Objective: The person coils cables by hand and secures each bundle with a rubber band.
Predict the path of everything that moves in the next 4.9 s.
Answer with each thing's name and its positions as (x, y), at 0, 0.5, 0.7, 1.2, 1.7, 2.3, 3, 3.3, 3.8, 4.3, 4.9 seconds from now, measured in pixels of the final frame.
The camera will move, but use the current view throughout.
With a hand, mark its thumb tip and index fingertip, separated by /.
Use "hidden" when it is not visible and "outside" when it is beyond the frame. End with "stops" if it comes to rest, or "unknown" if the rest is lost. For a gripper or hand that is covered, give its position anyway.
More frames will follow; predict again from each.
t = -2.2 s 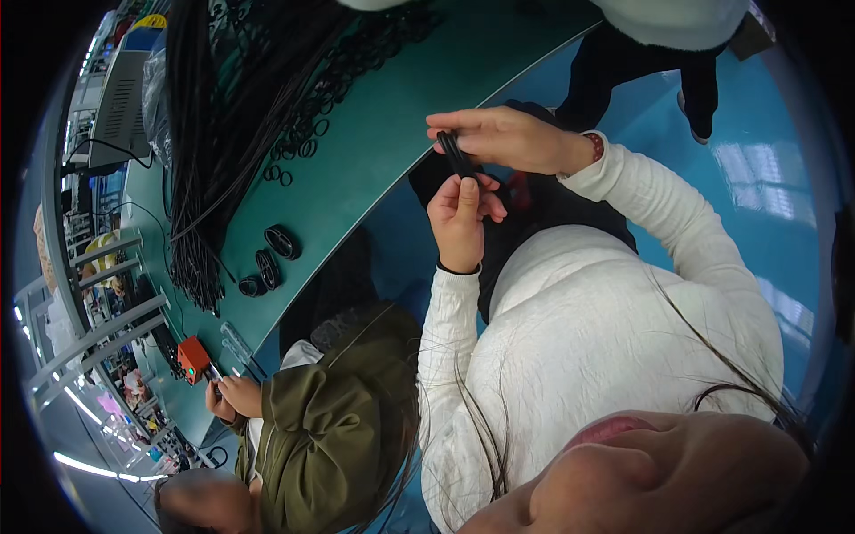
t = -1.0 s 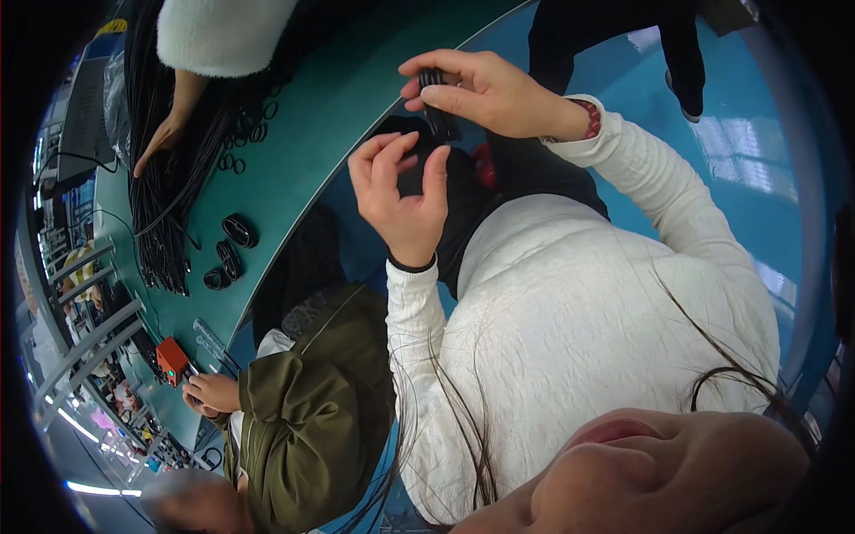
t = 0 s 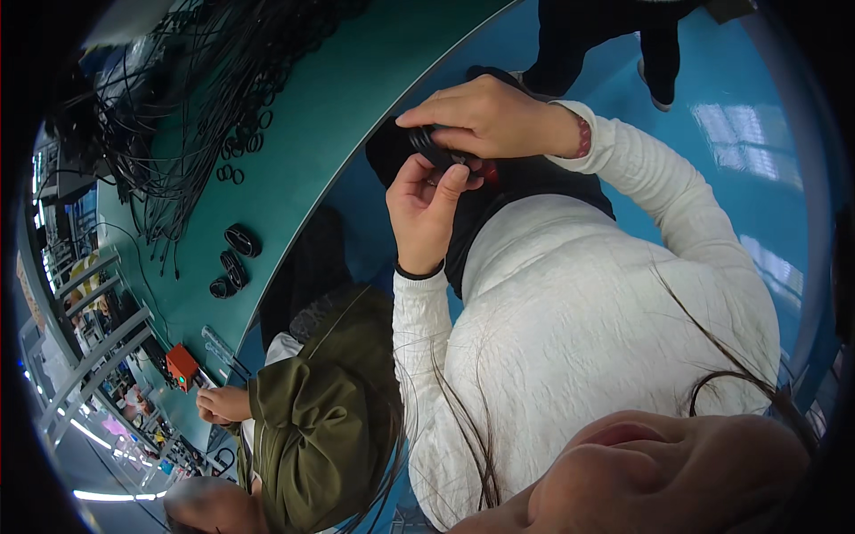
black cable: (436, 148) (438, 142) (437, 134) (445, 133) (432, 116) outside hidden hidden hidden hidden hidden
pile of black rubber bands: (254, 113) (254, 113) (254, 113) (254, 113) (254, 113) (254, 113) (254, 113) (254, 113) (254, 113) (254, 113) (326, 2)
bunch of uncoiled black cables: (207, 100) (207, 100) (207, 100) (207, 100) (207, 100) (207, 100) (207, 100) (207, 100) (233, 4) (255, 29) (216, 104)
left hand: (460, 167)/(457, 151) (460, 162)/(462, 152) (461, 156)/(460, 146) (457, 157)/(456, 145) (445, 145)/(443, 133) (418, 131)/(422, 121) (449, 144)/(455, 138) (460, 157)/(465, 151) outside outside outside
right hand: (438, 135)/(405, 128) (442, 125)/(412, 116) (441, 112)/(414, 103) (429, 126)/(409, 115) (423, 110)/(405, 102) outside outside outside outside outside outside

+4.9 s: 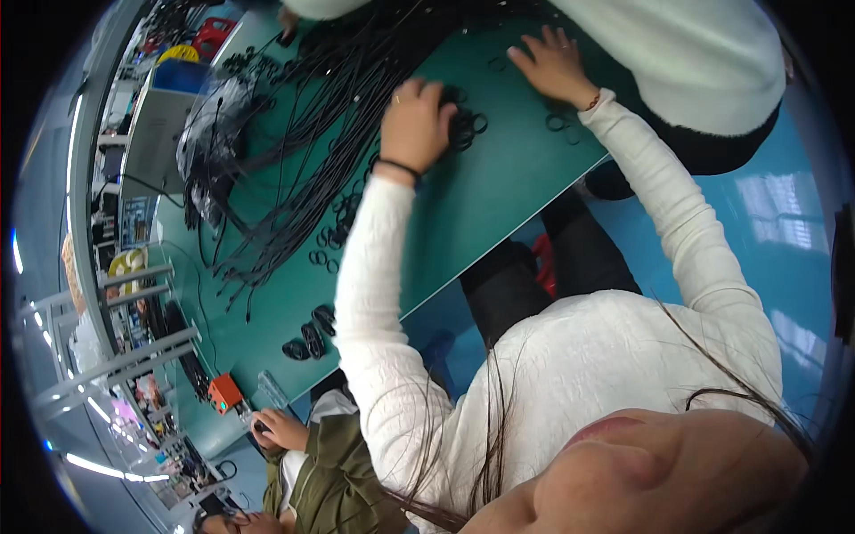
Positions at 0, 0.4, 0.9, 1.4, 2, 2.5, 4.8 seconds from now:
pile of black rubber bands: (434, 140) (396, 164) stops
left hand: (450, 108)/(439, 87) (410, 250)/(393, 239) (388, 202)/(354, 197) (276, 282)/(263, 281) (340, 270)/(330, 267) (284, 200)/(277, 185) (161, 199)/(177, 186)
right hand: (512, 54)/(530, 33) (490, 108)/(485, 69) (433, 98)/(435, 75) (461, 105)/(458, 95) (431, 189)/(425, 183) (419, 234)/(416, 227) unknown

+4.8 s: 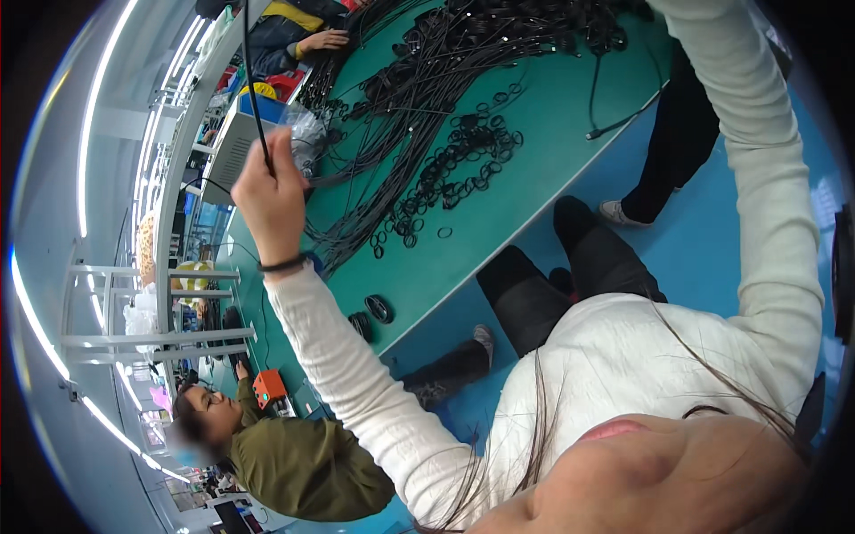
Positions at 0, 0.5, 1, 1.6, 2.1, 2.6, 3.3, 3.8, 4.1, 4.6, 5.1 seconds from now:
black cable: (254, 93) (466, 210) (505, 311) (488, 295) (504, 302) (521, 309) (474, 301) (466, 298) (460, 295) (464, 304) (501, 305)
left hand: (286, 138)/(293, 140) (477, 334)/(510, 335) (507, 322)/(548, 327) (427, 290)/(448, 262) (507, 287)/(534, 280) (537, 320)/(564, 303) (438, 289)/(460, 260) (450, 277)/(469, 260) (452, 278)/(460, 258) (466, 291)/(461, 266) (504, 306)/(517, 276)

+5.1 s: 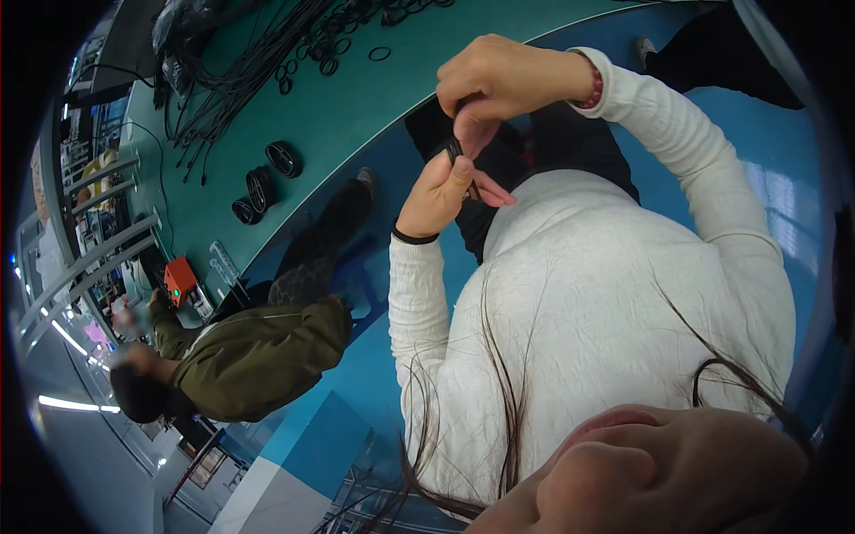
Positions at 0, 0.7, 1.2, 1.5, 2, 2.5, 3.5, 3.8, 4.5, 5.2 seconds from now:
black cable: (456, 155) (417, 155) (429, 171) (389, 154) (445, 163) (404, 144) (450, 136) (453, 129) (436, 124) (347, 118)
black rubber band: (379, 53) (379, 53) (379, 53) (379, 53) (379, 53) (379, 53) (379, 53) (379, 53) (379, 53) (388, 105)
left hand: (464, 156)/(479, 119) (422, 138)/(423, 104) (418, 163)/(463, 118) (377, 140)/(381, 98) (448, 154)/(466, 119) (392, 130)/(392, 96) (469, 141)/(484, 137) (481, 150)/(484, 131) (471, 155)/(477, 141) (364, 115)/(378, 108)
right hand: (462, 126)/(466, 113) (514, 169)/(514, 156) (469, 130)/(475, 145) (519, 178)/(523, 170) (457, 117)/(463, 121) (533, 174)/(530, 162) (449, 153)/(423, 144) (444, 144)/(438, 135) (429, 137)/(429, 121) (403, 109)/(408, 99)

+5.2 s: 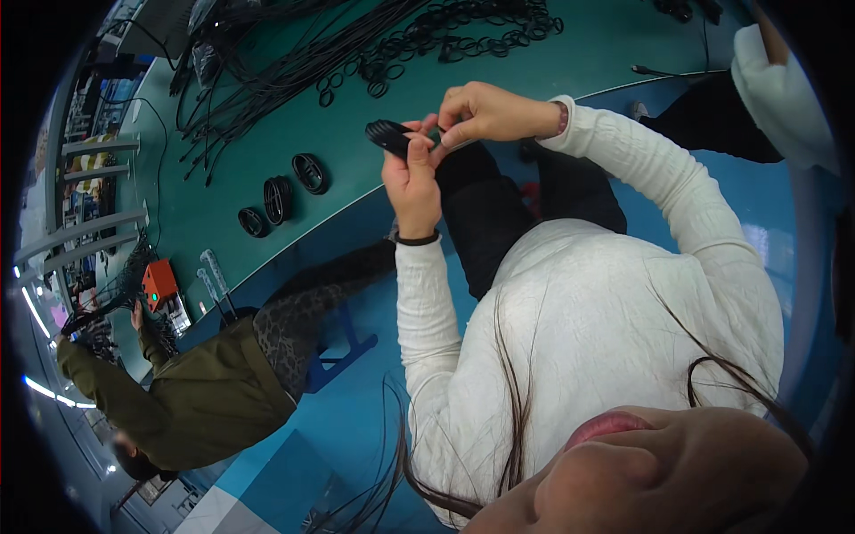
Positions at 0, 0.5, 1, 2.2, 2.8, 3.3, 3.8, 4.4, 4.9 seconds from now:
black cable: (395, 139) (433, 121) (483, 125) (486, 140) (506, 149) (502, 146) (499, 145) (511, 129) hidden
black rubber band: (436, 135) (473, 134) (481, 102) (494, 148) (507, 149) (501, 148) (499, 148) hidden hidden
left hand: (414, 139)/(426, 136) (448, 122)/(462, 131) (493, 135)/(496, 146) (495, 144)/(506, 156) (494, 157)/(516, 153) (494, 161)/(509, 156) (497, 162)/(508, 157) (507, 155)/(515, 145) (497, 106)/(502, 97)
right hand: (448, 142)/(451, 134) (486, 140)/(485, 154) (533, 143)/(468, 95) (575, 113)/(561, 81) (504, 130)/(497, 121) (496, 133)/(496, 127) (507, 140)/(515, 143) (501, 133)/(487, 119) outside

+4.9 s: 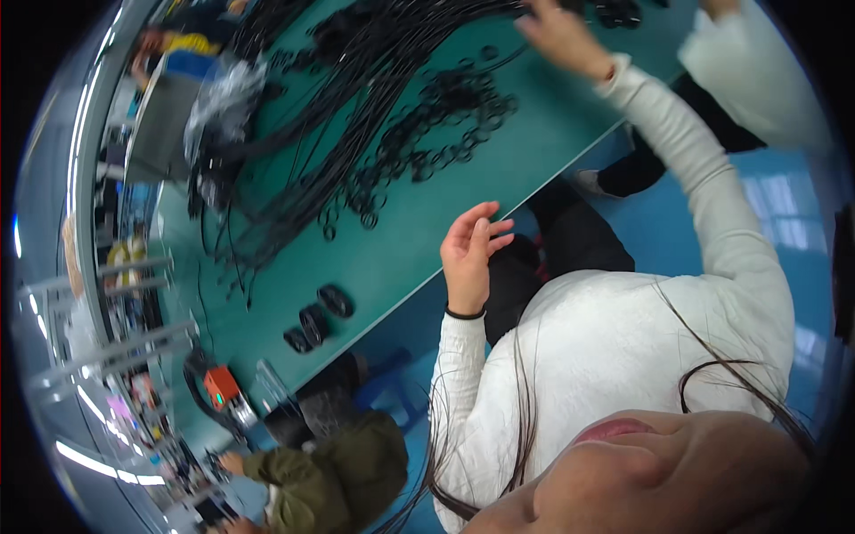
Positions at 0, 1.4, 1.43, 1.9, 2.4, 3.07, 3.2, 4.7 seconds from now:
black cable: hidden (122, 161) (120, 174) (192, 207) (411, 211) (385, 206) (341, 261) (462, 305)
left hand: (477, 220)/(481, 204) (182, 174)/(186, 172) (181, 181)/(187, 179) (193, 199)/(192, 198) (353, 291)/(366, 293) (417, 341)/(439, 320) (429, 393)/(443, 362) (380, 298)/(402, 261)
right hand: (524, 24)/(527, 11) (161, 61)/(152, 61) (165, 62)/(156, 62) (572, 18)/outside (645, 16)/(648, 1) outside (729, 22)/(702, 13) (550, 312)/(555, 297)

